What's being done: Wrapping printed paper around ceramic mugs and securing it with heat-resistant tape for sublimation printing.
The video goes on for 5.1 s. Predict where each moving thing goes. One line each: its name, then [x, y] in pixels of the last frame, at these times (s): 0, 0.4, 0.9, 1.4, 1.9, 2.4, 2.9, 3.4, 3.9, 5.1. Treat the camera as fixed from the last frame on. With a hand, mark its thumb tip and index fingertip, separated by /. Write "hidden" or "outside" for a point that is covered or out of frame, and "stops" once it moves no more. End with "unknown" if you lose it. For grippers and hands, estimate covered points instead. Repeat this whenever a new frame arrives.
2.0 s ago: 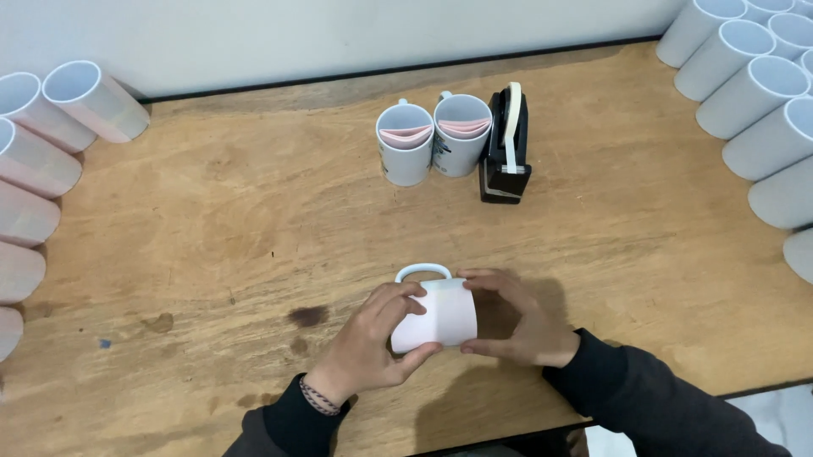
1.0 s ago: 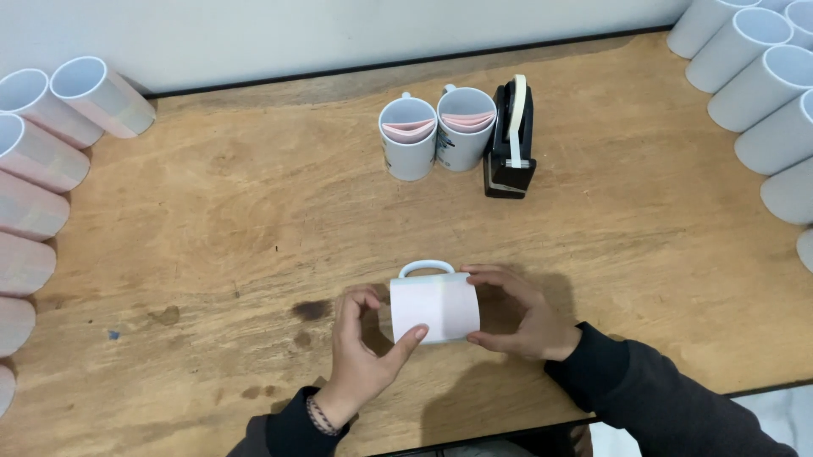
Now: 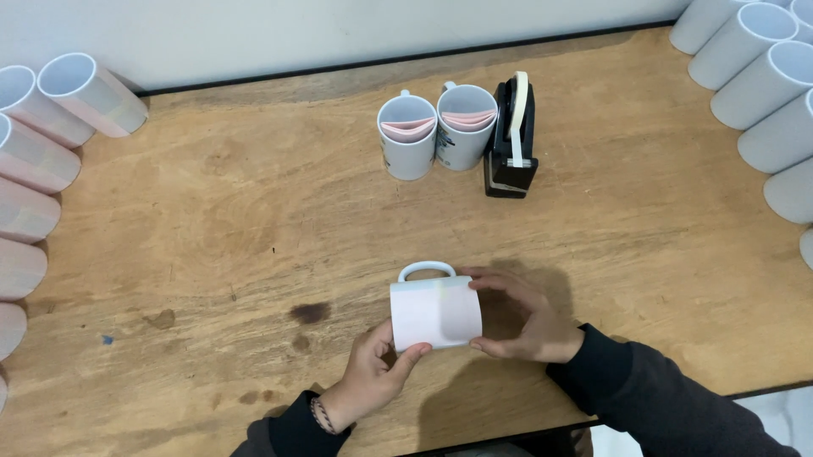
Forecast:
white mug with pink transfer paper: [436, 312] [437, 310] [411, 299] [384, 297] [381, 298] [385, 299] [384, 304] [378, 303] [395, 316] [436, 242]
short strip of tape: hidden hidden hidden [519, 149] [514, 176] [514, 197] [409, 336] [407, 327] [402, 347] hidden
left hand: [425, 345]/[426, 324] [427, 339]/[424, 329] [403, 333]/[399, 303] [375, 329]/[370, 301] [373, 330]/[366, 294] [378, 331]/[368, 298] [385, 342]/[376, 318] [383, 341]/[372, 337] [388, 350]/[383, 321] [394, 344]/[350, 213]
right hand: [474, 346]/[468, 287] [490, 310]/[481, 253] [524, 149]/[521, 159] [528, 155]/[524, 154] [516, 172]/[515, 176] [516, 197]/[518, 202] [412, 334]/[415, 337] [408, 324]/[443, 330] [411, 347]/[405, 336] [448, 277]/[498, 173]

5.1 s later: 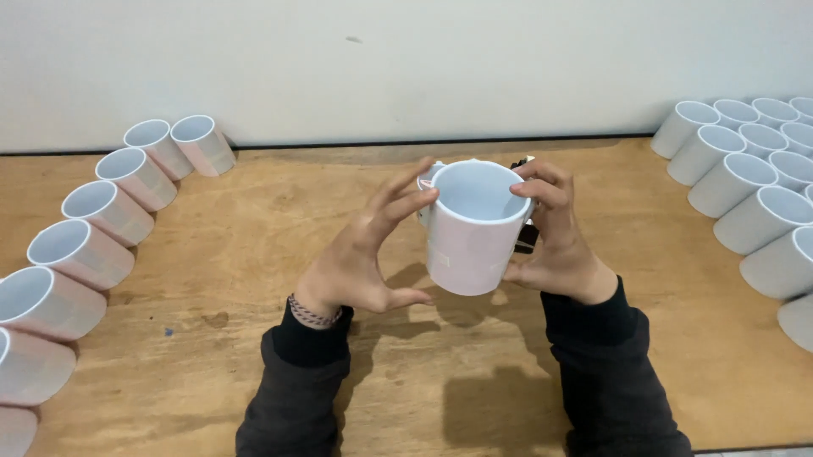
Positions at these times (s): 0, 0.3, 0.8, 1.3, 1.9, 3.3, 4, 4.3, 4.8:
white mug with pink transfer paper: [475, 228] [470, 224] [459, 222] [463, 229] [472, 235] [508, 235] [506, 237] [501, 244] [509, 260]
left hand: [440, 300]/[436, 191] [449, 273]/[449, 195] [438, 270]/[432, 190] [439, 273]/[436, 204] [443, 279]/[445, 207] [432, 276]/[441, 234] [455, 276]/[458, 224] [469, 277]/[466, 211] [478, 296]/[477, 223]
right hand: [477, 268]/[515, 190] [476, 260]/[509, 193] [467, 299]/[493, 213] [473, 289]/[500, 225] [586, 198]/[522, 181] [542, 191]/[547, 215] [538, 191]/[538, 217] [530, 197]/[534, 227] [532, 206]/[547, 240]

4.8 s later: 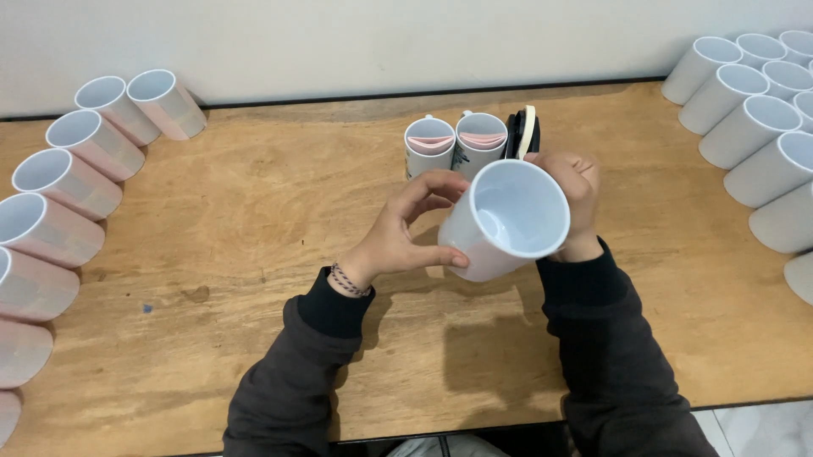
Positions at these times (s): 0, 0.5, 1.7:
white mug with pink transfer paper: [504, 221] [524, 293] [314, 155]
left hand: [469, 263]/[468, 180] [463, 295]/[505, 232] [263, 134]/[301, 126]
right hand: [530, 159]/[547, 197] [485, 184]/[497, 197] [433, 121]/[432, 137]

